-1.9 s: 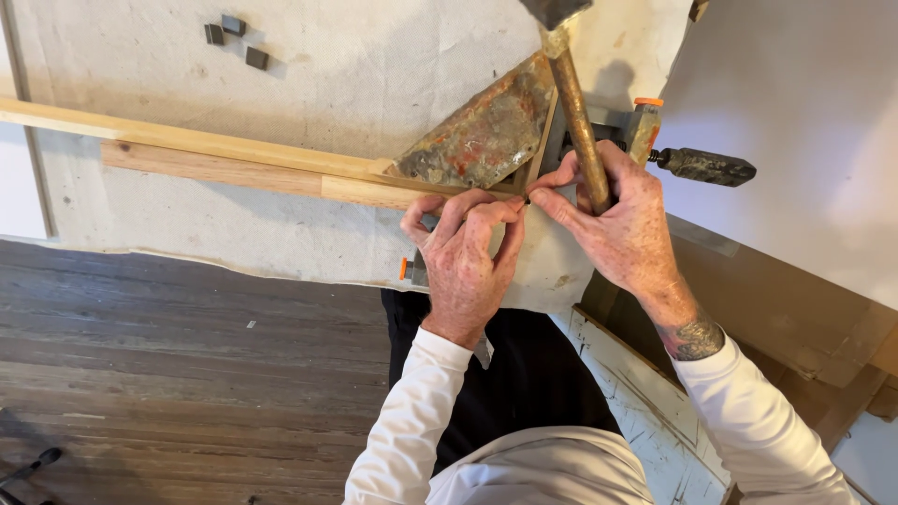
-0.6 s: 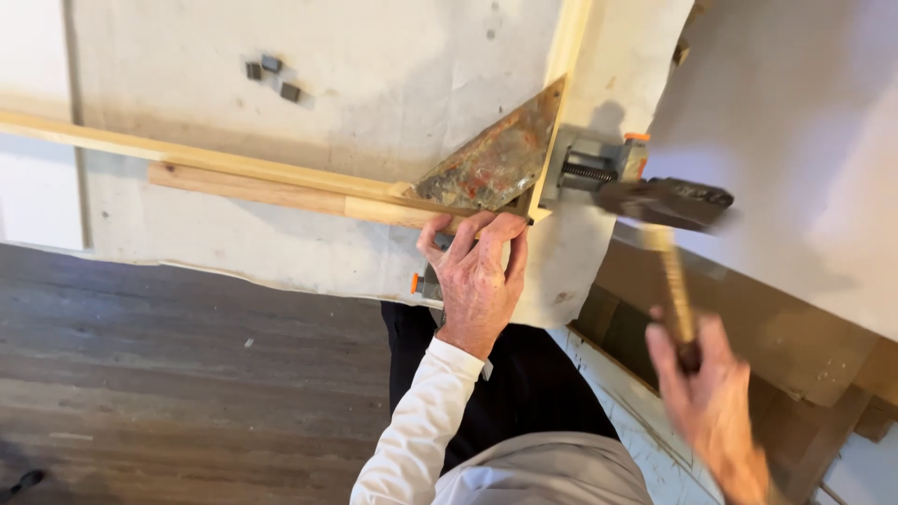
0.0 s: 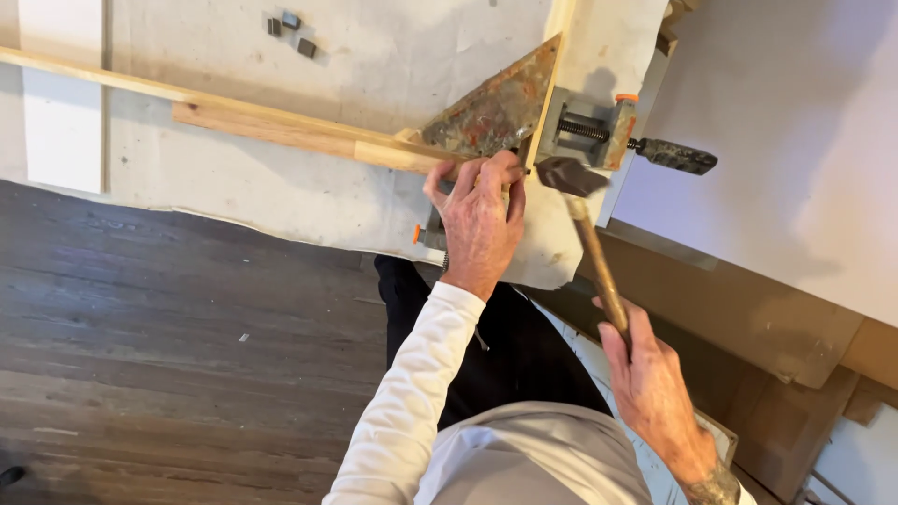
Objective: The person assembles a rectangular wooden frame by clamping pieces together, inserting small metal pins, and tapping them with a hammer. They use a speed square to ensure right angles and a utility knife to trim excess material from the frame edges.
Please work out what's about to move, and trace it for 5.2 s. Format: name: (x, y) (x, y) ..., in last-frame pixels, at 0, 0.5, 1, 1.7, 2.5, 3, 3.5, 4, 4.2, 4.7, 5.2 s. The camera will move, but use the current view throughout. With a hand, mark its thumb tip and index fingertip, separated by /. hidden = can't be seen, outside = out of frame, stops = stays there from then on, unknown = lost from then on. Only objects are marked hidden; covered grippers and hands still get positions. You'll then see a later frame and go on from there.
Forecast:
hammer with wooden handle: (592, 245) (611, 251) (634, 274) (697, 282) (590, 240) (668, 244) (627, 246) (596, 223) (622, 250) (849, 320) (617, 241)
left hand: (512, 182)/(514, 164) (512, 182)/(513, 164) (521, 197)/(517, 157) (510, 204)/(516, 111) (514, 206)/(523, 109) (513, 203)/(522, 107) (511, 205)/(523, 108) (514, 204)/(523, 107) (510, 205)/(524, 106) (508, 200)/(522, 108) (514, 205)/(522, 107)
right hand: (607, 332)/(604, 304) (609, 334)/(607, 301) (644, 364)/(638, 361) (655, 399)/(646, 388) (613, 342)/(619, 345) (643, 360)/(637, 353) (622, 344)/(621, 345) (617, 334)/(626, 339) (623, 342)/(625, 341) (696, 375)/(671, 368) (628, 344)/(630, 352)

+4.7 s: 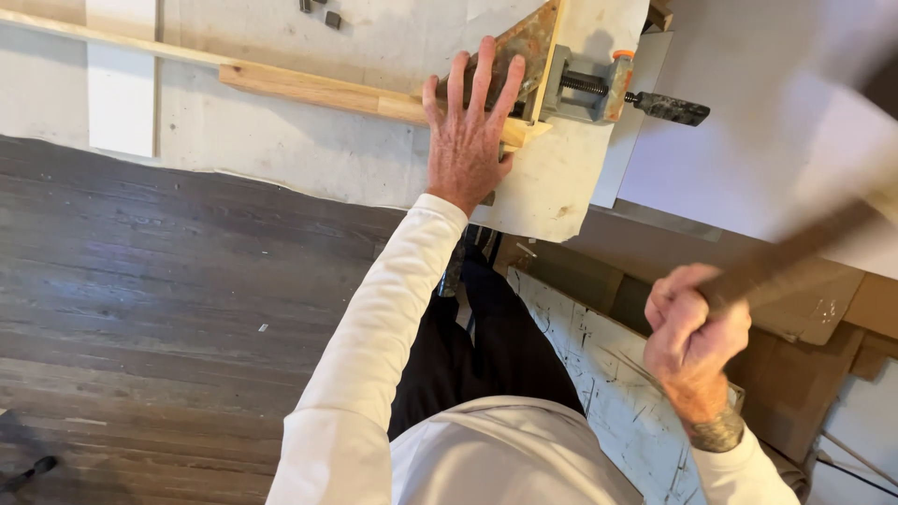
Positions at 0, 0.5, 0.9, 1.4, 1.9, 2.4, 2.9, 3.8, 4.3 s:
hammer with wooden handle: (814, 236) (610, 194) (630, 215) (711, 209) (639, 223) (617, 193) (273, 175) (284, 163) (284, 163)
black clamp screw handle: (672, 108) (672, 108) (672, 108) (672, 108) (672, 108) (672, 108) (672, 108) (653, 119) (650, 134)
left hand: (508, 161)/(517, 68) (513, 165)/(517, 65) (529, 167)/(528, 131) (506, 161)/(505, 67) (532, 178)/(529, 110) (517, 196)/(507, 174) (369, 289)/(363, 311) (479, 250)/(455, 275) (481, 260)/(456, 273)
right hand: (679, 294)/(658, 291) (621, 280)/(623, 291) (632, 295)/(630, 300) (640, 287)/(632, 280) (641, 295)/(635, 304) (646, 267)/(631, 273) (320, 202)/(329, 173) (623, 148)/(663, 138) (645, 134)/(656, 136)

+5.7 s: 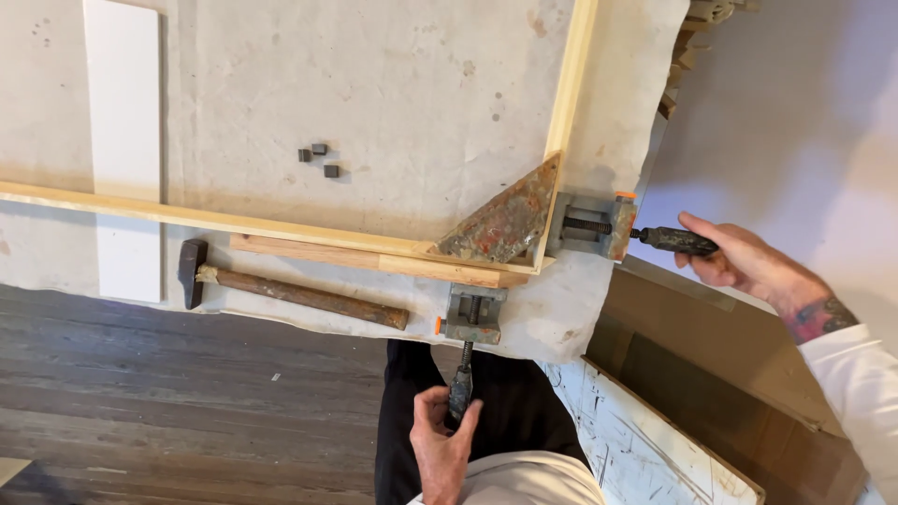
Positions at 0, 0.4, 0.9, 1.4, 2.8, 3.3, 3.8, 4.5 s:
rectangular wooden frame: (232, 222) (232, 222) (232, 222) (232, 222) (231, 222) hidden outside outside
left hand: (481, 405)/(453, 394) (469, 403)/(457, 391) (450, 388)/(473, 400) (456, 360)/(434, 341) (417, 275)/(428, 245) unknown
right hand: (688, 207)/(673, 269) (679, 250)/(691, 236) (697, 224)/(683, 256) (688, 265)/(718, 218) (589, 108)/(582, 105) unknown

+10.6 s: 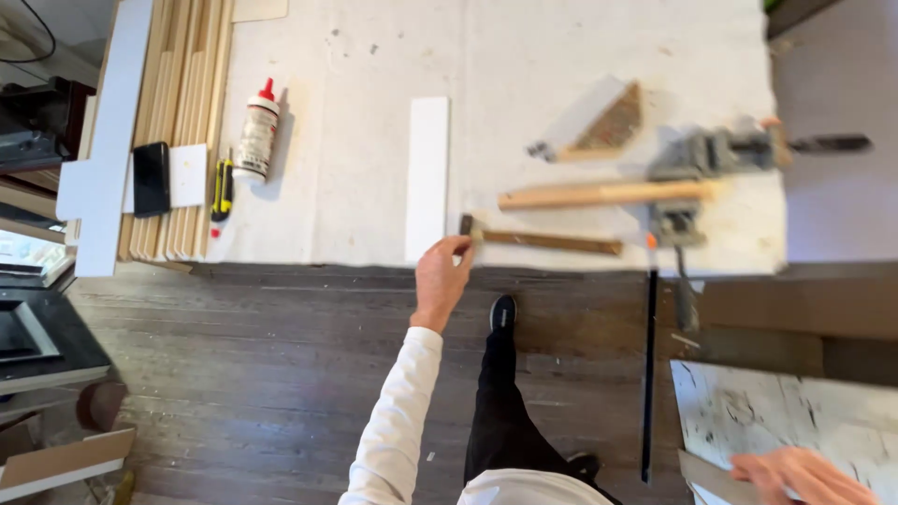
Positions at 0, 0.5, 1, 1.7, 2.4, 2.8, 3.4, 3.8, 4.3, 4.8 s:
yellow and black utility knife: (222, 188) (222, 188) (236, 179) (824, 225) (780, 180) (753, 199) (753, 206) (752, 202) (777, 183) (847, 221)
left hand: (476, 250)/(477, 241) (262, 210)/(235, 200) (255, 189)/(237, 191) (718, 218)/(738, 182) (659, 230)/(677, 193) (664, 226)/(676, 192) (664, 230)/(676, 195) (667, 227)/(673, 197) (670, 225)/(674, 196) (692, 218)/(700, 173)

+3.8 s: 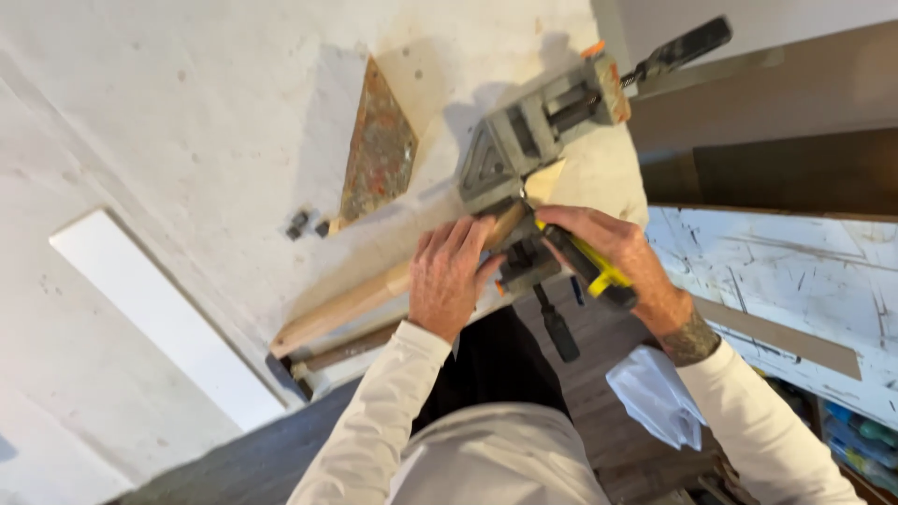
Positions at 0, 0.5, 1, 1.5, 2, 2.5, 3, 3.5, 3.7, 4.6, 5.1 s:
yellow and black utility knife: (585, 261) (609, 238) (704, 264) (754, 401) (620, 317) (590, 264) (592, 269) (599, 272) (595, 275) (597, 280) (592, 266)
left hand: (502, 260)/(491, 224) (504, 260)/(492, 225) (524, 269)/(507, 220) (678, 345)/(678, 352) (530, 295)/(511, 274) (510, 248)/(507, 211) stops
right hand: (556, 240)/(544, 200) (558, 230)/(547, 195) (638, 258)/(626, 232) (711, 381)/(692, 348) (595, 285)/(587, 258) (578, 239)/(551, 225) (577, 245)/(554, 226) (581, 245)/(556, 222) (583, 247)/(557, 225) (582, 250)/(559, 228) (576, 242)/(556, 215)

